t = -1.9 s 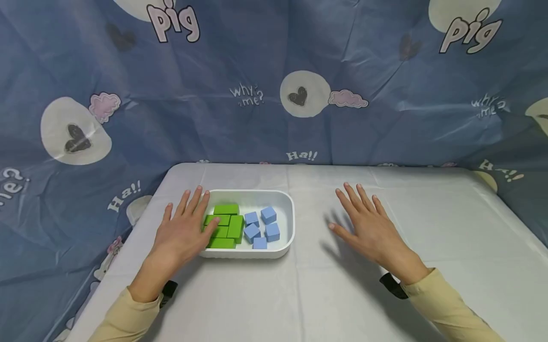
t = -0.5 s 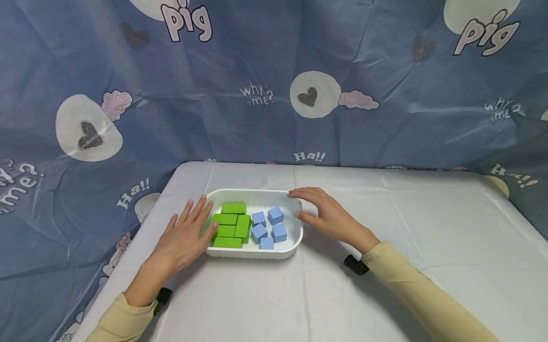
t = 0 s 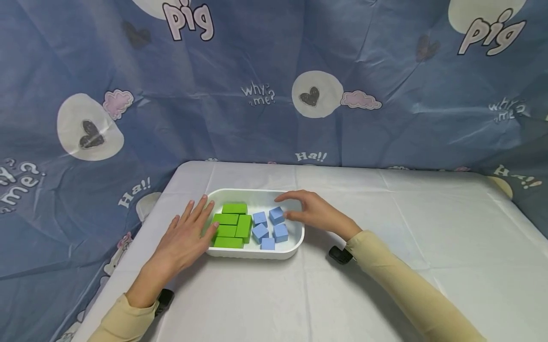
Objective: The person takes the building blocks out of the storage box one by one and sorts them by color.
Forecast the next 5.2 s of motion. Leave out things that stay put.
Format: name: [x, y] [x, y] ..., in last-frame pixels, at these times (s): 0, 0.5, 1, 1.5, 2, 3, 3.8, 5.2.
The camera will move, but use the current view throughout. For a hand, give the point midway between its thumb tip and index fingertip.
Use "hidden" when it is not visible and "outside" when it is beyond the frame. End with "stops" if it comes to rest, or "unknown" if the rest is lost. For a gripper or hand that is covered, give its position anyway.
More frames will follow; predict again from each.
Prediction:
light blue cube block: [277, 216] [277, 216] [277, 216] [275, 215] [278, 204] [307, 192] [322, 205] [323, 206]
right hand: [275, 209] [271, 213] [271, 214] [270, 212] [273, 203] [302, 190] [317, 204] [319, 200]

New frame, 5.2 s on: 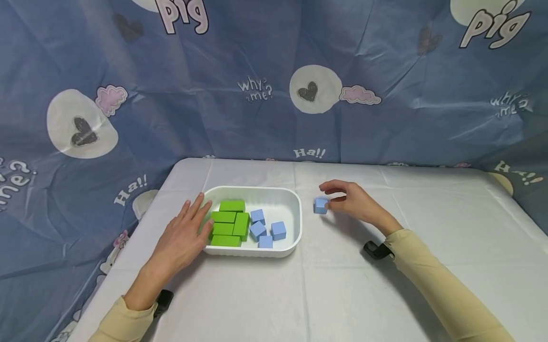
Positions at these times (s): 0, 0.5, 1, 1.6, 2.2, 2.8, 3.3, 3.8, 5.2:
light blue cube block: [278, 231] [278, 231] [278, 231] [278, 231] [278, 231] [279, 230] [275, 227] [275, 225] [311, 203]
right hand: [317, 197] [307, 195] [289, 206] [275, 222] [269, 228] [269, 228] [269, 224] [271, 219] [308, 201]

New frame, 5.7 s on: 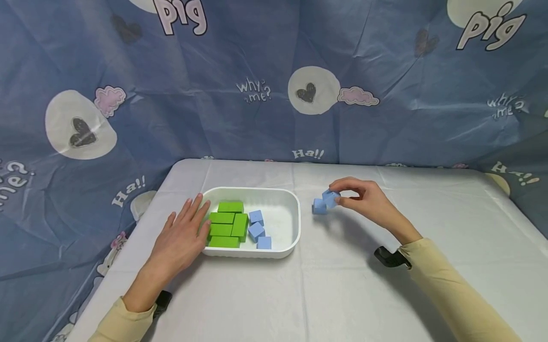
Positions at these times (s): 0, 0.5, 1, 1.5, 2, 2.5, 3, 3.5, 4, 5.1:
light blue cube block: [330, 199] [347, 200] [346, 207] stops
right hand: [327, 196] [340, 198] [339, 204] [339, 204] [340, 197] [326, 193] [301, 195] [273, 206] [257, 209] [251, 218]

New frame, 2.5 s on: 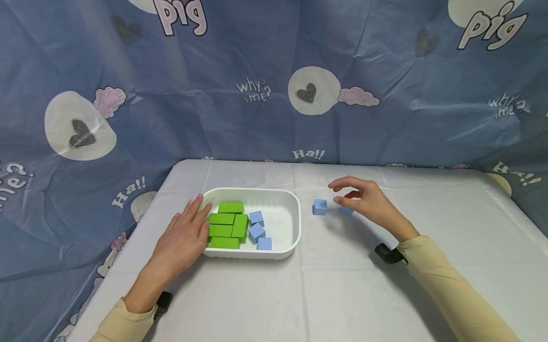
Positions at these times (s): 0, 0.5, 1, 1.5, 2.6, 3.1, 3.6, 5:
light blue cube block: [256, 219] [256, 219] [256, 219] [256, 219] [257, 218] [255, 216] [254, 214] [261, 208]
right hand: [326, 194] [302, 196] [274, 206] [257, 210] [251, 219] [250, 216] [248, 211] [257, 206]

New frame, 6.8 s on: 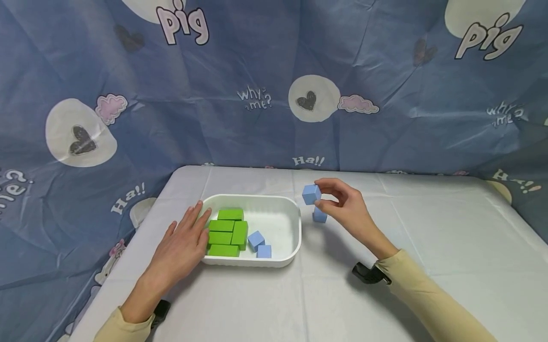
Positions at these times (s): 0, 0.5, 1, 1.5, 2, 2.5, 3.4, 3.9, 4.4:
light blue cube block: [312, 194] [326, 194] [345, 193] [359, 195] [373, 201] [377, 215] stops
right hand: [310, 193] [326, 193] [344, 192] [357, 194] [369, 198] [371, 210] [371, 213] [374, 211] [371, 202]

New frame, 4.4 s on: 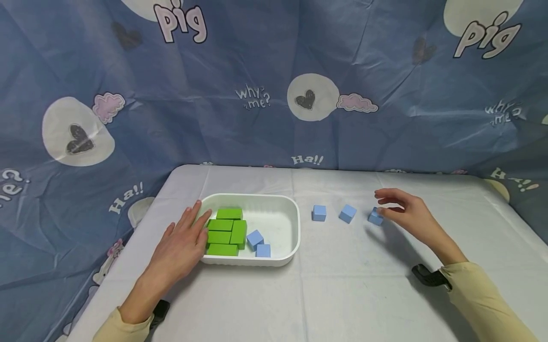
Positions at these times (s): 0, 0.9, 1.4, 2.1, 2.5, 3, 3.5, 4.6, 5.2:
light blue cube block: [255, 239] [255, 239] [255, 239] [255, 239] [255, 239] [255, 240] [253, 239] [250, 226] [267, 214]
right hand: [370, 201] [324, 197] [293, 205] [258, 224] [250, 230] [249, 237] [249, 240] [245, 221] [262, 211]

